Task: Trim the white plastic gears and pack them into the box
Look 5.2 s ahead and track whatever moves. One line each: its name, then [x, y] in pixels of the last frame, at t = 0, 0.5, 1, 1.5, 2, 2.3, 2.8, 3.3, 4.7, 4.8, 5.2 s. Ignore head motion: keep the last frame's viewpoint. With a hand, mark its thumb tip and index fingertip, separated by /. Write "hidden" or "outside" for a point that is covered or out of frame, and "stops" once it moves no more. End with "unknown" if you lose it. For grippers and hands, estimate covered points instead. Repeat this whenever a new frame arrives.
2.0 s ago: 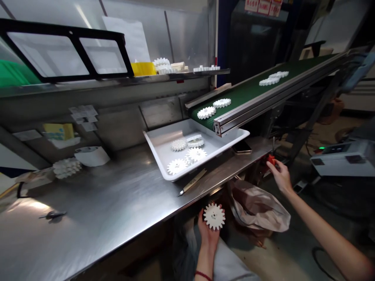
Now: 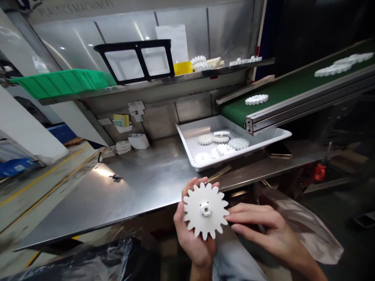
white plastic gear: [206, 210] [213, 213] [213, 212] [212, 209] [214, 209] [214, 208] [214, 206] [211, 209] stops
left hand: [178, 200]/[188, 179] [192, 192]/[211, 183] [196, 190]/[215, 186] [195, 188]/[212, 183] [200, 188]/[216, 184] [201, 187]/[216, 183] [202, 187]/[215, 183] [191, 191]/[206, 182] [188, 194]/[204, 183] stops
right hand: [231, 227]/[224, 221] [237, 214]/[234, 211] [233, 218]/[233, 216] [231, 213]/[229, 209] [234, 214]/[231, 211] [235, 212]/[232, 211] [236, 210]/[233, 210] [237, 213]/[238, 214] [232, 215]/[228, 208] [232, 214]/[227, 206] [231, 215]/[230, 211]

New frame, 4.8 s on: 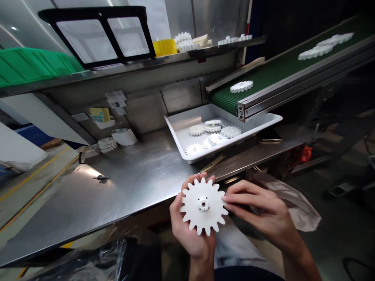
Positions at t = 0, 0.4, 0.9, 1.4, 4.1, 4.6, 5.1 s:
white plastic gear: [204, 206] [205, 206] [204, 206] [203, 204] [195, 198] [194, 196] [186, 196]
left hand: [178, 192]/[194, 177] [179, 192]/[194, 177] [179, 191]/[197, 177] [181, 190]/[197, 176] [173, 188]/[181, 175] [174, 187]/[175, 175] [166, 191]/[175, 176]
right hand: [226, 207]/[221, 200] [226, 207]/[224, 204] [227, 210]/[227, 206] [226, 207]/[223, 204] unknown

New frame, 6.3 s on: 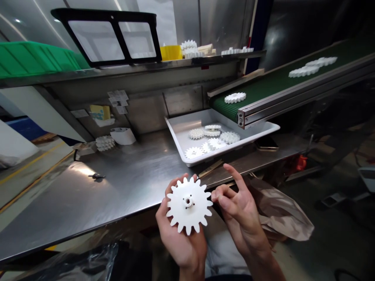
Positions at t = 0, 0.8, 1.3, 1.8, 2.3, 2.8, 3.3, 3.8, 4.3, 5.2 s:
white plastic gear: [189, 205] [186, 204] [193, 190] [179, 194] [177, 198] [193, 198] stops
tan-handled trimming knife: [210, 169] [210, 169] [210, 169] [218, 177] [226, 187] [226, 195] [224, 193] [224, 194] [224, 195] [223, 189]
left hand: [163, 196]/[175, 182] [161, 196]/[172, 182] [191, 196]/[182, 174] [190, 202]/[172, 175] [169, 215]/[179, 177] [168, 193]/[196, 206] [176, 190]/[200, 209] [186, 196]/[199, 188] [186, 200]/[198, 188] [177, 195]/[198, 192]
right hand: [218, 194]/[226, 165] [219, 189]/[219, 172] [201, 186]/[203, 174] [205, 185]/[200, 174] [221, 185]/[220, 187] [220, 190]/[207, 181] [221, 193]/[211, 178] [223, 194]/[212, 180] [222, 196]/[211, 181] [226, 191]/[214, 180]

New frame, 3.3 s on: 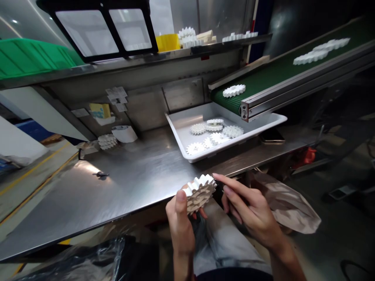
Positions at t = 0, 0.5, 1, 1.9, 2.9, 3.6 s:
white plastic gear: [199, 194] [197, 195] [196, 197] [196, 194] [193, 188] [216, 181]
tan-handled trimming knife: [227, 190] [226, 191] [226, 192] [226, 185] [225, 171] [234, 159]
left hand: [176, 188]/[202, 206] [186, 194]/[200, 185] [186, 198]/[199, 184] [177, 193]/[199, 189] [196, 201]/[188, 174] [225, 198]/[201, 169]
right hand: [224, 190]/[212, 174] [226, 191]/[214, 176] [225, 192]/[213, 178] [229, 187]/[216, 176] [228, 168]/[223, 170] [230, 184]/[224, 168]

